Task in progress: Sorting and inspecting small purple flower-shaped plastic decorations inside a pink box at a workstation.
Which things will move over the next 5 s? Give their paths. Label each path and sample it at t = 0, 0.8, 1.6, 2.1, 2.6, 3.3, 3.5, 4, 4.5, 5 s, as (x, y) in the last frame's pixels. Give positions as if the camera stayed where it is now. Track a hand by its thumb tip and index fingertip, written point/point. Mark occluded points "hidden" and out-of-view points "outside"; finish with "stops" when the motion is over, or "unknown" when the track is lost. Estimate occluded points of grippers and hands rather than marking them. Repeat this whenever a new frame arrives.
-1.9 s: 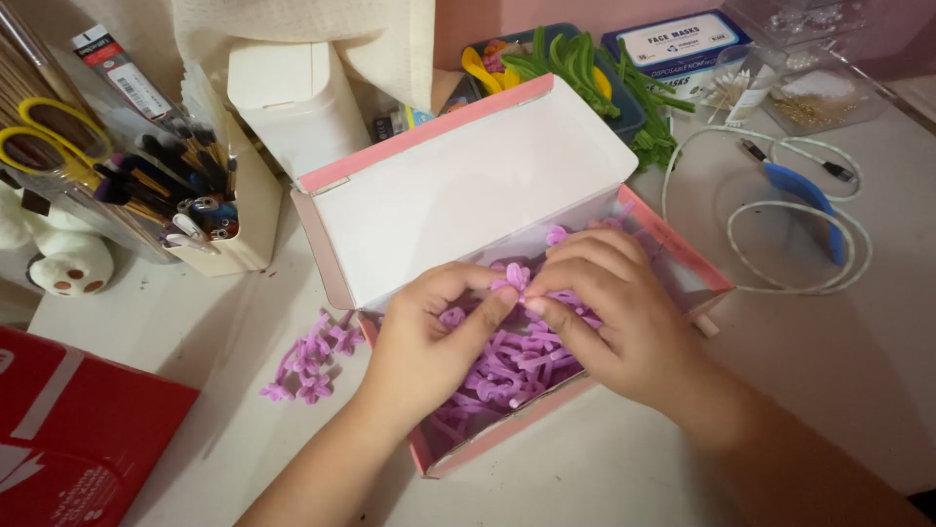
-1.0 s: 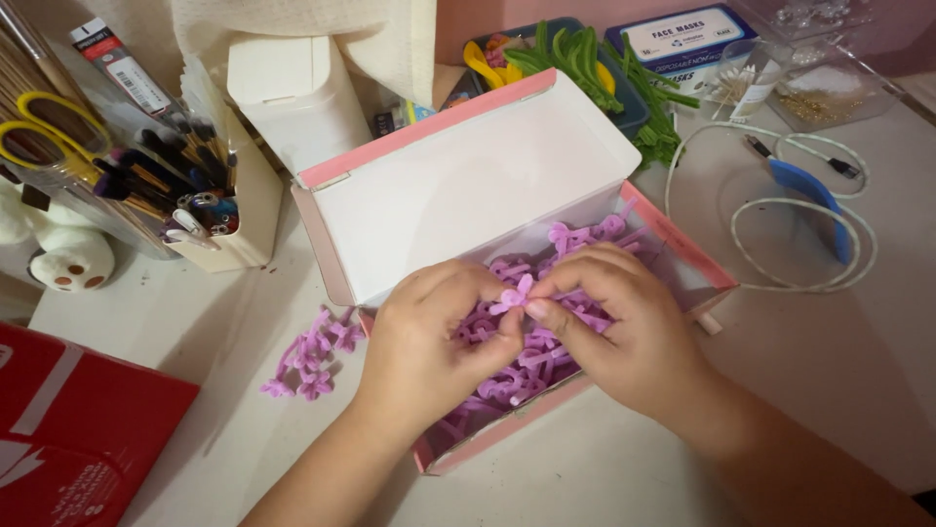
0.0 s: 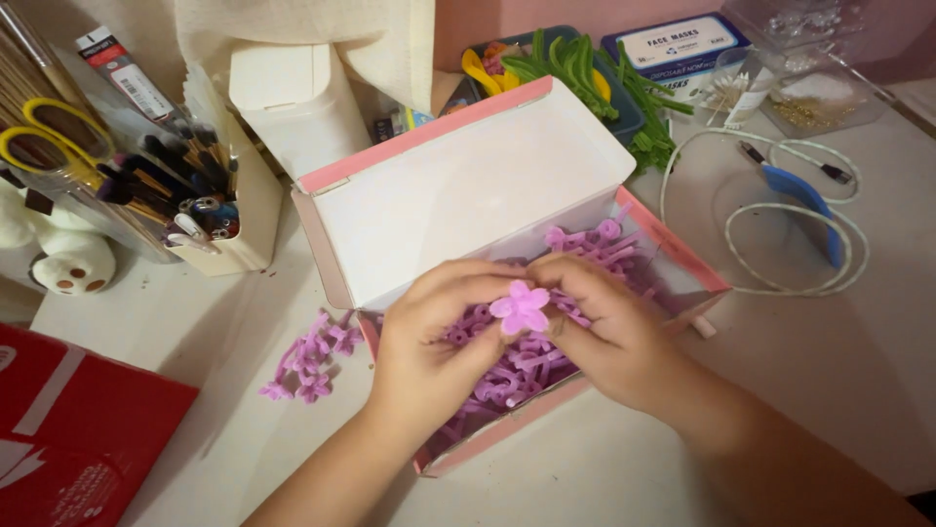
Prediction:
purple flower decoration: (521, 306) (300, 345) stops
purple flower decoration: hidden hidden (544, 263) (493, 335) (467, 334) (467, 360) (471, 366) (475, 366) (468, 363) (476, 368)
left hand: (521, 319)/(523, 287) (282, 351)/(311, 329) (462, 313)/(477, 291) (471, 349)/(461, 306) (454, 349)/(452, 328) (468, 359)/(469, 351) (463, 357)/(471, 364) (481, 389)/(478, 349) (483, 375)/(484, 354) (496, 382)/(491, 361)
right hand: (535, 314)/(516, 288) (521, 319)/(514, 312) (541, 271)/(542, 266) (521, 316)/(528, 303) (524, 323)/(528, 307) (482, 385)/(488, 382) (481, 384)/(484, 381) (479, 396)/(473, 414) (502, 370)/(475, 363) (500, 378)/(491, 362)

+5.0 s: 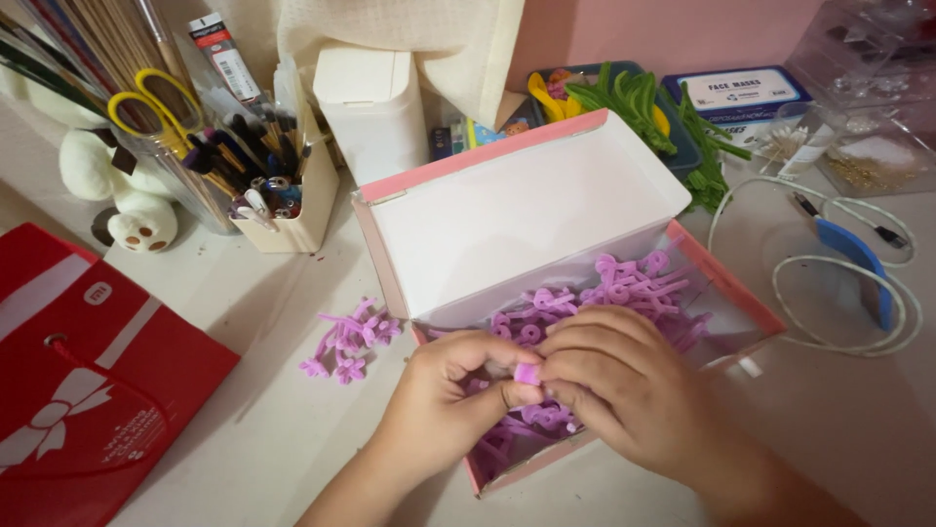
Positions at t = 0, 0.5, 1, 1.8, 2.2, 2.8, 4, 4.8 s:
left hand: (543, 390)/(541, 369) (539, 392)/(535, 346) (540, 379)/(541, 362) (541, 386)/(542, 355) (536, 377)/(541, 358) (535, 383)/(538, 360) (534, 378)/(535, 360) (536, 382)/(527, 366)

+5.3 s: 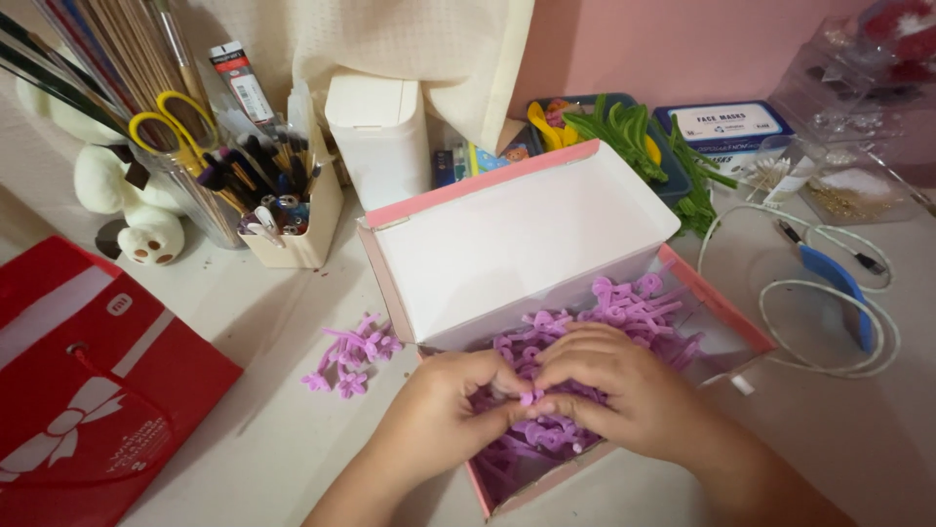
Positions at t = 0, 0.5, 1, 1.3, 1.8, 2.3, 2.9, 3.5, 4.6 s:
purple flower decoration: (528, 395) (526, 384) (518, 364) (523, 373) (517, 349) (492, 334) (513, 310) (502, 336) (510, 354)
pink cardboard box with open lid: (551, 321) (551, 321) (551, 321) (551, 321) (551, 321) (527, 331) (530, 331) (527, 323) (527, 323)
left hand: (535, 408)/(528, 398) (534, 400)/(530, 376) (523, 380)/(511, 348) (535, 385)/(496, 361) (518, 368)/(518, 327) (494, 350)/(490, 327) (518, 325)/(507, 302) (501, 349)/(508, 332) (509, 365)/(516, 353)
right hand: (538, 411)/(534, 396) (549, 384)/(536, 383) (529, 377)/(511, 343) (524, 383)/(518, 373) (549, 350)/(527, 323) (510, 352)/(503, 330) (496, 347)/(484, 321) (523, 354)/(519, 358) (535, 361)/(534, 353)

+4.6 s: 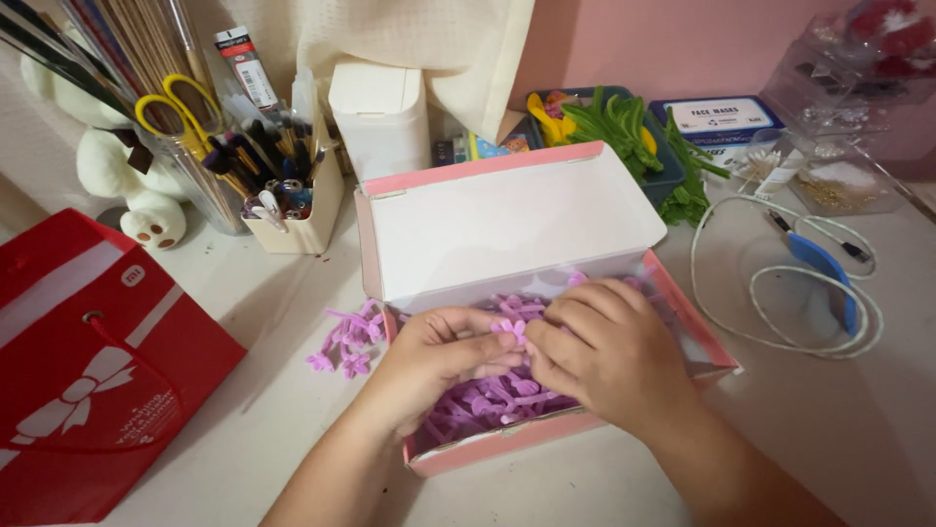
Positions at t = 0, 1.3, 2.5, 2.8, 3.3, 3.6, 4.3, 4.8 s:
purple flower decoration: (510, 331) (512, 321) (518, 341) (513, 332) (523, 346) (522, 351) (516, 342) (507, 337)
left hand: (509, 342)/(515, 331) (509, 337)/(508, 325) (515, 345)/(517, 336) (494, 335)/(505, 319) (518, 357)/(529, 339) (509, 364)/(524, 340) (517, 359)/(520, 337) (506, 343)/(503, 336)
right hand: (535, 337)/(533, 330) (526, 339)/(532, 333) (531, 351)/(534, 351) (538, 332)/(527, 311) (538, 346)/(533, 345) (531, 351)/(539, 372) (532, 350)/(535, 342) (528, 349)/(523, 342)

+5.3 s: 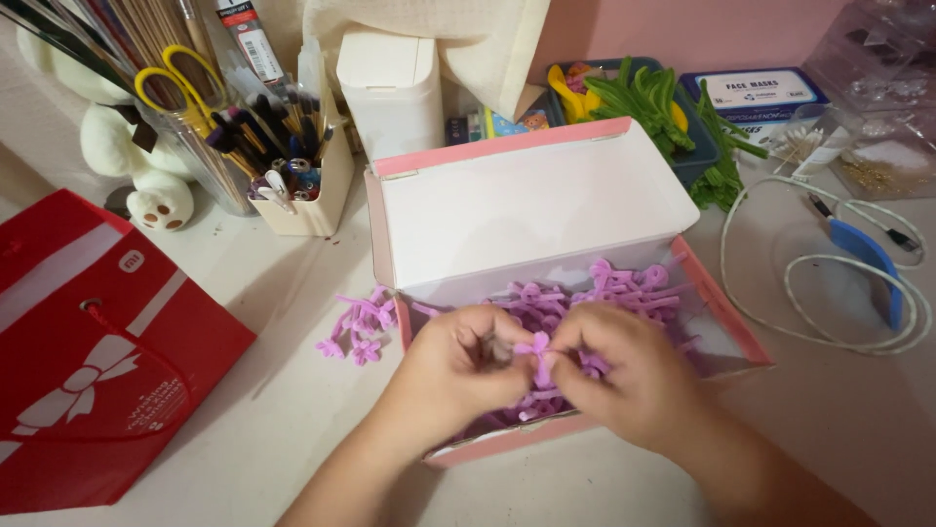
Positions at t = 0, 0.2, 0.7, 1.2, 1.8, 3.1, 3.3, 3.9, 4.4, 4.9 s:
purple flower decoration: (535, 348) (538, 344) (528, 335) (542, 329) (533, 321) (523, 327) (526, 325) (529, 335) (526, 332) (533, 329)
left hand: (537, 368)/(535, 355) (533, 359)/(534, 354) (536, 347)/(533, 343) (535, 344)/(535, 343) (526, 333)/(539, 311) (532, 348)/(529, 339) (533, 341)/(535, 336) (537, 348)/(532, 351) (533, 353)/(532, 339) (538, 349)/(542, 342)
right hand: (549, 361)/(562, 371) (545, 347)/(564, 367) (544, 343)/(555, 361) (550, 340)/(563, 342) (553, 325)/(553, 331) (546, 337)/(550, 341) (545, 333)/(555, 348) (547, 339)/(549, 338) (545, 351)/(557, 357) (542, 343)/(536, 329)

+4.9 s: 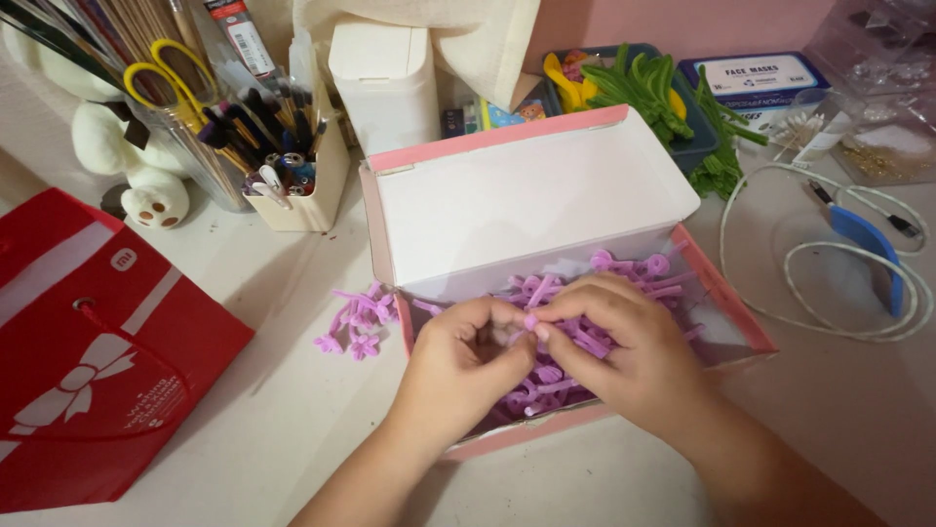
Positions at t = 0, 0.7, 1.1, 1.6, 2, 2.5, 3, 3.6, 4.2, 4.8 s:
purple flower decoration: (529, 321) (539, 314) (525, 333) (543, 342) (532, 334) (533, 336) (530, 330) (530, 344) (527, 330) (528, 332)
left hand: (535, 340)/(539, 333) (521, 324)/(539, 301) (532, 345)/(531, 348) (525, 337)/(548, 339) (534, 344)/(537, 347) (537, 344)/(544, 335) (508, 325)/(535, 315) (527, 351)/(533, 343) (527, 343)/(528, 326) (529, 343)/(533, 336)
right hand: (538, 334)/(532, 320) (554, 308)/(545, 309) (548, 340)/(558, 338) (558, 328)/(550, 314) (546, 335)/(552, 338) (549, 330)/(550, 348) (555, 343)/(547, 334) (551, 346)/(536, 330) (549, 336)/(538, 332) (546, 338)/(550, 346)

